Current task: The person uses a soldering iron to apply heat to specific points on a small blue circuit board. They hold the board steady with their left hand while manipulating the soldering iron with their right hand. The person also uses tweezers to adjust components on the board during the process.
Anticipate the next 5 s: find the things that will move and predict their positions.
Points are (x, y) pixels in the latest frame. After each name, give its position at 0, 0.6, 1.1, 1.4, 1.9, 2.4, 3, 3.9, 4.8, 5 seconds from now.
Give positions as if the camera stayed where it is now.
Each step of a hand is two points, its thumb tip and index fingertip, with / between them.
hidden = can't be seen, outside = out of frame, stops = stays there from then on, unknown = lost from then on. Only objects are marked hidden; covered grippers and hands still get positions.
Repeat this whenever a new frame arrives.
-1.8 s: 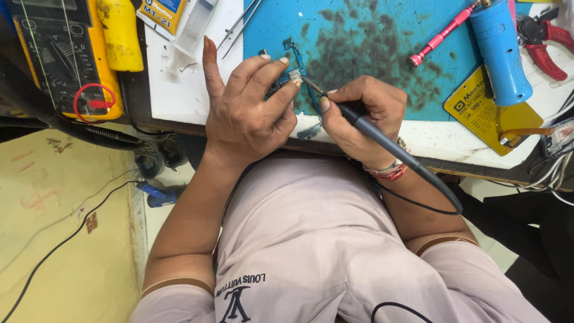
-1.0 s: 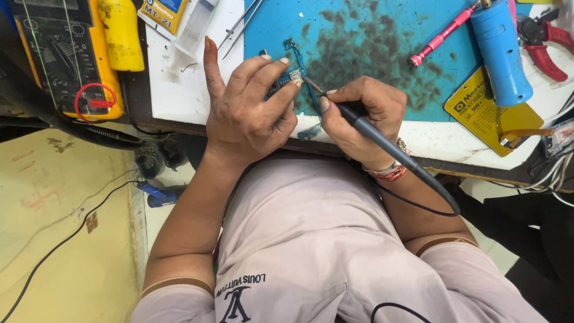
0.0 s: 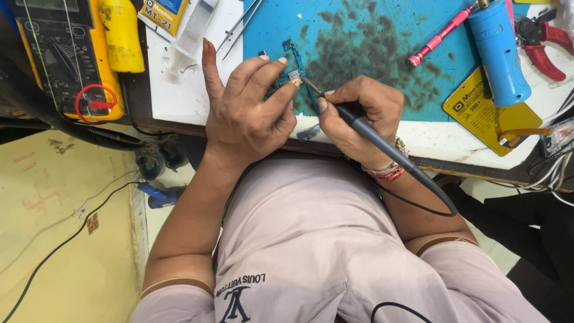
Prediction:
dark grey soldering iron: (378, 140) (378, 139) (378, 139) (378, 139) (378, 139) (379, 139) (382, 137) (375, 150) stops
right hand: (323, 98)/(335, 99) (324, 96)/(336, 97) (324, 96)/(336, 96) (324, 96)/(335, 96) (323, 96)/(335, 95) (323, 97)/(335, 96) (331, 97)/(342, 95) (324, 108)/(335, 106) stops

